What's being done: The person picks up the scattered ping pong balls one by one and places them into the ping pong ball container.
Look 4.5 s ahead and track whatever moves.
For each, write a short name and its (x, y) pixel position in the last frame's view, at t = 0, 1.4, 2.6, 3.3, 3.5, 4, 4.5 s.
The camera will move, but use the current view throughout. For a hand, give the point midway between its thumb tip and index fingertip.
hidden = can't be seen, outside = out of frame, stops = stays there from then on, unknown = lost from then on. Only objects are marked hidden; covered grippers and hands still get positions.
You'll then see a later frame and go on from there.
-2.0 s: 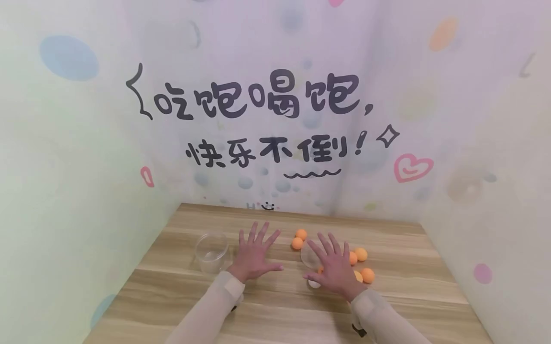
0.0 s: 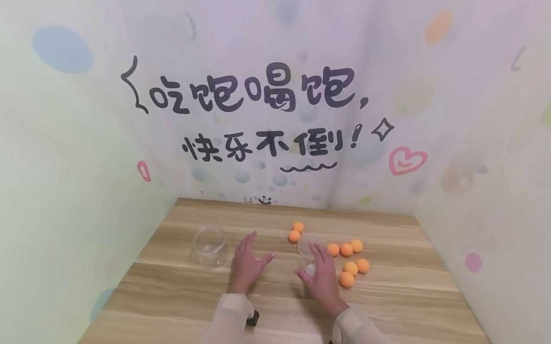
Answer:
left hand: (264, 242) (251, 246) (229, 252) (209, 256) (206, 250) (206, 241) (207, 241)
right hand: (302, 258) (301, 267) (300, 272) stops

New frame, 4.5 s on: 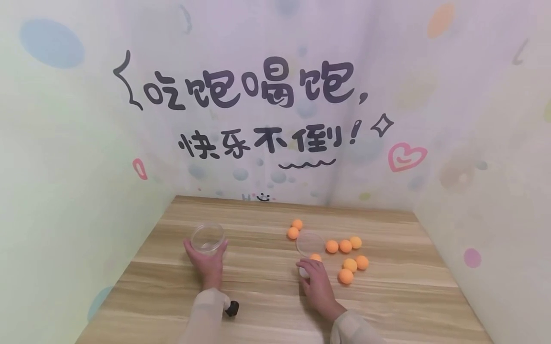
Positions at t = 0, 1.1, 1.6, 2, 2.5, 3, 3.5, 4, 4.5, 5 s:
clear plastic container: (208, 242) (218, 243) (227, 244) (228, 245) (229, 244) (234, 245) (239, 246) (243, 246) stops
white ping pong ball: (304, 271) (303, 272) (301, 273) (300, 273) (300, 272) (299, 270) (296, 268) (292, 266) stops
left hand: (205, 239) (217, 239) (227, 238) (228, 238) (229, 238) (233, 239) (238, 240) (241, 241) (242, 241) (245, 242)
right hand: (298, 271) (298, 273) (298, 274) (297, 273) (297, 272) (296, 270) (294, 268) (289, 266) (288, 265) (286, 263)

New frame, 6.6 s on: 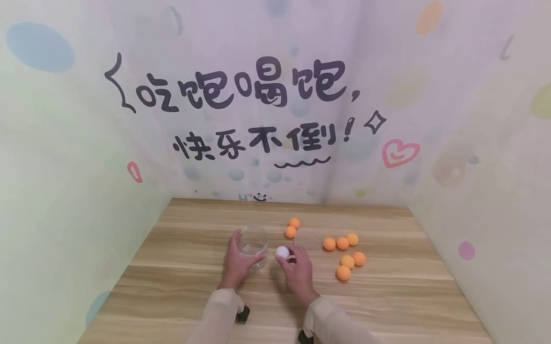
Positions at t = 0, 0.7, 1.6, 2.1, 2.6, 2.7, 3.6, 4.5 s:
white ping pong ball: (282, 252) (278, 248) (272, 243) (269, 240) (265, 237) (264, 237) (261, 239) (261, 255)
right hand: (279, 252) (275, 246) (269, 242) (266, 239) (263, 237) (262, 237) (259, 239) (263, 242)

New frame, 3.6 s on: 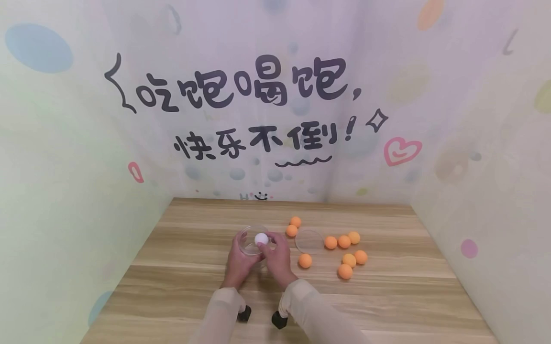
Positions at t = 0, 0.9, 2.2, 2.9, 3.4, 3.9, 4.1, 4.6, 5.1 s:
white ping pong ball: (261, 240) (262, 256) stops
right hand: (260, 238) (264, 241) (285, 257) (298, 262) (300, 262) (299, 262) (297, 261) (296, 262) (292, 257)

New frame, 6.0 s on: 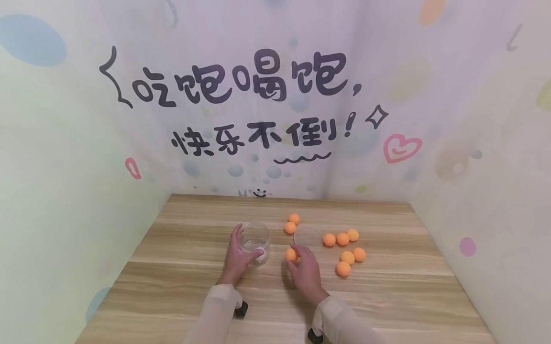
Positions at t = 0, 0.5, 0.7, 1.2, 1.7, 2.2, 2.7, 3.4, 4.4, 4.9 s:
orange ping pong ball: (290, 254) (288, 253) (287, 253) (286, 252) (284, 251) (277, 251) (273, 244) (269, 239) (263, 234) (261, 235)
right hand: (288, 253) (285, 251) (283, 252) (282, 252) (280, 251) (273, 251) (269, 243) (266, 237) (260, 231) (258, 231)

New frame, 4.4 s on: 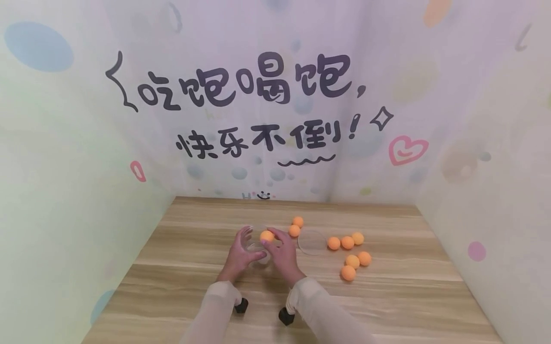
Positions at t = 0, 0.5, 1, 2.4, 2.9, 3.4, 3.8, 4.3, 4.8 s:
orange ping pong ball: (267, 237) (265, 238) (265, 239) (252, 251) stops
right hand: (264, 234) (261, 234) (261, 236) (268, 245) (270, 251) (277, 257) (281, 260) (287, 264) (293, 266)

